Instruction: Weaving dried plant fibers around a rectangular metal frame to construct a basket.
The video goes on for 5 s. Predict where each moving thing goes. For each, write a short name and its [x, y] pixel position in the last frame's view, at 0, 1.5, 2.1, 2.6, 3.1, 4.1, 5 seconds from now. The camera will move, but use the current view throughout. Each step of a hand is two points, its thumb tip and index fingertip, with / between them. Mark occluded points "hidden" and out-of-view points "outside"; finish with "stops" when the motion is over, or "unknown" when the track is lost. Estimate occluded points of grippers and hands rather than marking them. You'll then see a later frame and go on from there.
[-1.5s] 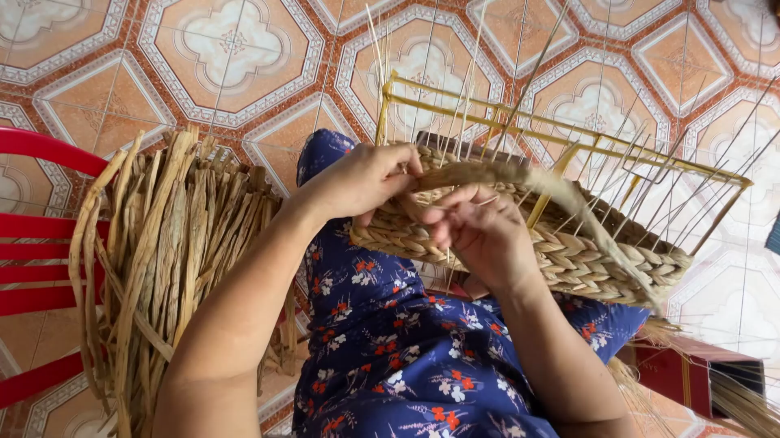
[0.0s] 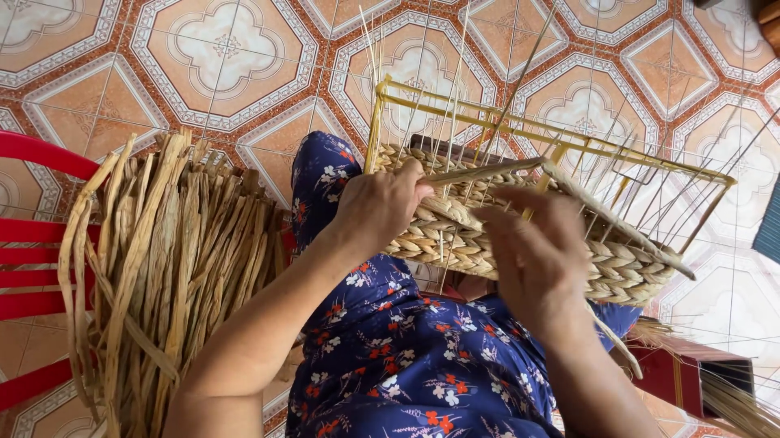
long dried fiber strand: [548, 168] [563, 261] [528, 206] [581, 232] [585, 293] [466, 262] [618, 179]
pale dried fiber strand: [573, 292] [473, 260] [527, 247] [489, 260] [493, 296] [563, 258] [554, 263]
left hand: [425, 185]/[410, 192] [439, 188]/[427, 150] [438, 204]/[434, 182] [434, 200]/[427, 191] [446, 194]/[442, 201] [449, 189]/[444, 168] [444, 191]/[443, 187]
right hand: [486, 219]/[481, 208] [455, 260]/[472, 248] [540, 203]/[537, 194] [447, 198]/[448, 192] [483, 220]/[473, 210] [470, 267]/[480, 260] [575, 190]/[578, 189]

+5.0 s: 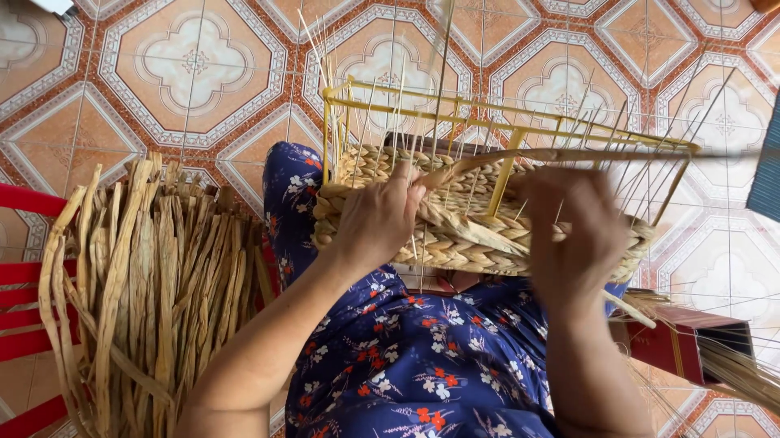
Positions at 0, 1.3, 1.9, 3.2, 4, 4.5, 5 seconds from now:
long dried fiber strand: [585, 155] [594, 187] [560, 239] [594, 269] [556, 246] [609, 248] [622, 249]
pale dried fiber strand: [518, 251] [468, 264] [494, 277] [481, 256] [493, 280] [517, 233] [544, 273]
left hand: [414, 186]/[413, 182] [426, 183]/[430, 187] [430, 180]/[438, 183] [437, 185]/[435, 187] [446, 178]/[450, 186] [463, 221]/[463, 205] [459, 199]/[456, 196]
right hand: [530, 174]/[534, 173] [456, 219]/[447, 196] [502, 227]/[521, 230] [504, 217]/[497, 220] [517, 243]/[542, 243] [526, 242]/[530, 234] [480, 201]/[478, 179]

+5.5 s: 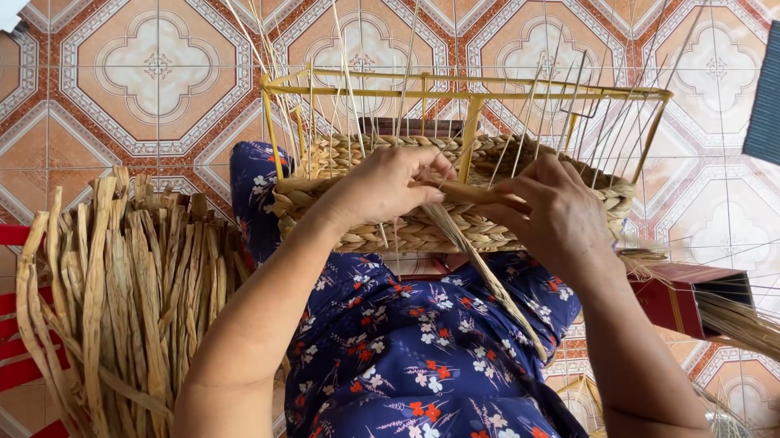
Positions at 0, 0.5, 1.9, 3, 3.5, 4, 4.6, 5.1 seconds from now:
long dried fiber strand: [536, 209] [517, 212] [524, 225] [520, 268] [520, 268] [520, 268] [627, 128] [629, 201]
pale dried fiber strand: [487, 274] [487, 271] [436, 99] [580, 211] [576, 240] [576, 240] [622, 281] [516, 288]
left hand: [441, 196]/[447, 181] [420, 178]/[421, 166] [460, 180]/[458, 186] [273, 184]/[288, 164] [266, 192]/[283, 186] [341, 209]/[348, 205] [467, 197]/[461, 197] [468, 191]/[471, 189]
right hand: [485, 213]/[503, 186] [501, 226]/[519, 221] [512, 148]/[506, 136] [611, 215]/[607, 205] [615, 245]/[614, 223] [567, 282]/[571, 267] [514, 229]/[513, 217] [485, 220]/[490, 205]

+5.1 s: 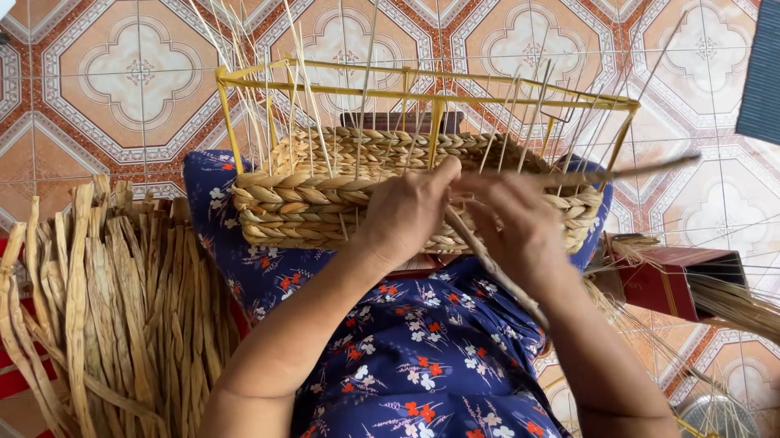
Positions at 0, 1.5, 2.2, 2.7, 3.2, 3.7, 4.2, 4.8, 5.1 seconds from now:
woven basket on yellow metal frame: [420, 170] [416, 173] [410, 171] [414, 173] [401, 169] [408, 172] stops
long dried fiber strand: [573, 176] [556, 200] [531, 224] [578, 127] [576, 189] [578, 246] [560, 254] [554, 244] [578, 223]
pale dried fiber strand: [500, 274] [558, 257] [541, 214] [575, 234] [517, 227] [532, 220] [530, 230] [536, 215] [512, 162]
left hand: [446, 179]/[449, 177] [470, 186]/[467, 188] [453, 199]/[455, 174] [484, 195]/[477, 195] [486, 188]/[484, 192] [497, 183]/[501, 190] [497, 179]/[501, 189] [474, 190]/[473, 175] [510, 215]/[511, 192]
right hand: [458, 206]/[461, 190] [491, 212]/[492, 206] [525, 239]/[536, 223] [518, 194]/[517, 183] [522, 201]/[530, 182] [555, 237]/[567, 219] [544, 244]/[557, 228] [552, 239]/[569, 224] [555, 242]/[562, 237]

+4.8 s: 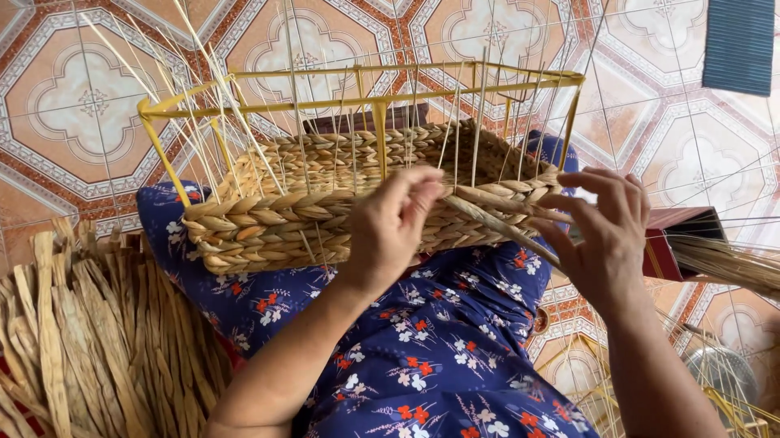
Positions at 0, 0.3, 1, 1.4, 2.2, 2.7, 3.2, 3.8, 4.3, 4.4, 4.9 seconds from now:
woven basket on yellow metal frame: [369, 173] [368, 173] [369, 174] [366, 173] [362, 179] [361, 175] [364, 170] [363, 176] [358, 175] [359, 175] [350, 176]
long dried fiber strand: [512, 234] [521, 212] [567, 165] [516, 203] [523, 136] [552, 159] [534, 186] [547, 192] [538, 162] [537, 165] [536, 203]
pale dried fiber strand: [506, 201] [475, 149] [506, 206] [509, 188] [520, 194] [520, 204] [548, 219] [575, 179] [516, 197] [516, 198] [557, 173]
left hand: [437, 184]/[435, 169] [478, 205]/[476, 182] [476, 181]/[474, 182] [468, 166]/[467, 171] [481, 180]/[472, 181] [486, 170]/[492, 174] [486, 161]/[488, 159] [514, 189]/[507, 185] [498, 174]/[495, 173] [498, 174]/[494, 172] [511, 176]/[518, 168]
right hand: [524, 223]/[539, 206] [526, 226]/[532, 221] [504, 188]/[509, 179] [525, 202]/[547, 194] [524, 182]/[529, 181] [512, 179]/[515, 169] [548, 191]/[561, 180] [558, 186]/[547, 155] [525, 173]/[527, 156] [521, 176]/[520, 159] [559, 180]/[572, 162]

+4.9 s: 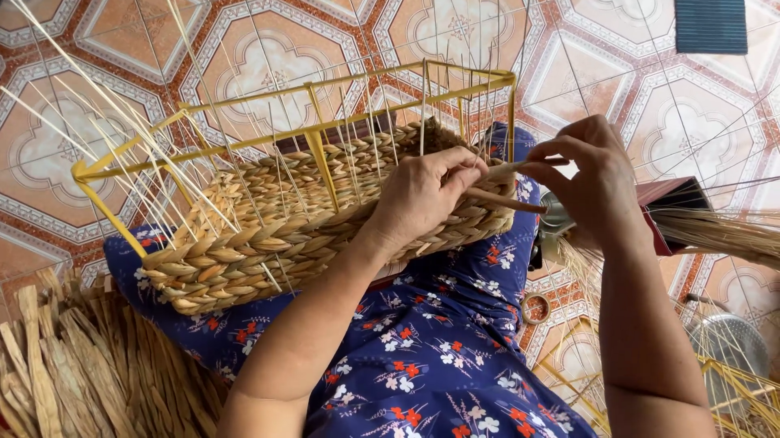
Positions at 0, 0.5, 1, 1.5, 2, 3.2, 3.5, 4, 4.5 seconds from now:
woven basket on yellow metal frame: [314, 195] [316, 192] [319, 196] [318, 199] [326, 196] [333, 202] [333, 202] [333, 202] [330, 191]
long dried fiber strand: [502, 201] [502, 192] [524, 164] [508, 159] [512, 180] [518, 168] stops
pale dried fiber strand: [524, 165] [514, 172] [523, 199] [502, 213] [528, 209] [533, 199] stops
tan dried fiber strand: hidden hidden hidden hidden hidden [43, 366] [159, 307] [610, 233] outside
left hand: [475, 176]/[482, 167] [463, 178]/[457, 150] [494, 185]/[487, 182] [480, 167]/[477, 170] [492, 168]/[495, 151] [67, 401]/[66, 398] [156, 330]/[166, 324] [436, 293]/[439, 267] [494, 186]/[487, 164]
right hand: [527, 173]/[538, 154] [561, 179]/[565, 164] [551, 168]/[551, 140] [505, 181]/[498, 180] [525, 175]/[529, 178] [585, 170]/[585, 162] [641, 188]/[635, 177] [679, 229]/[663, 247] [728, 82]/[769, 56]

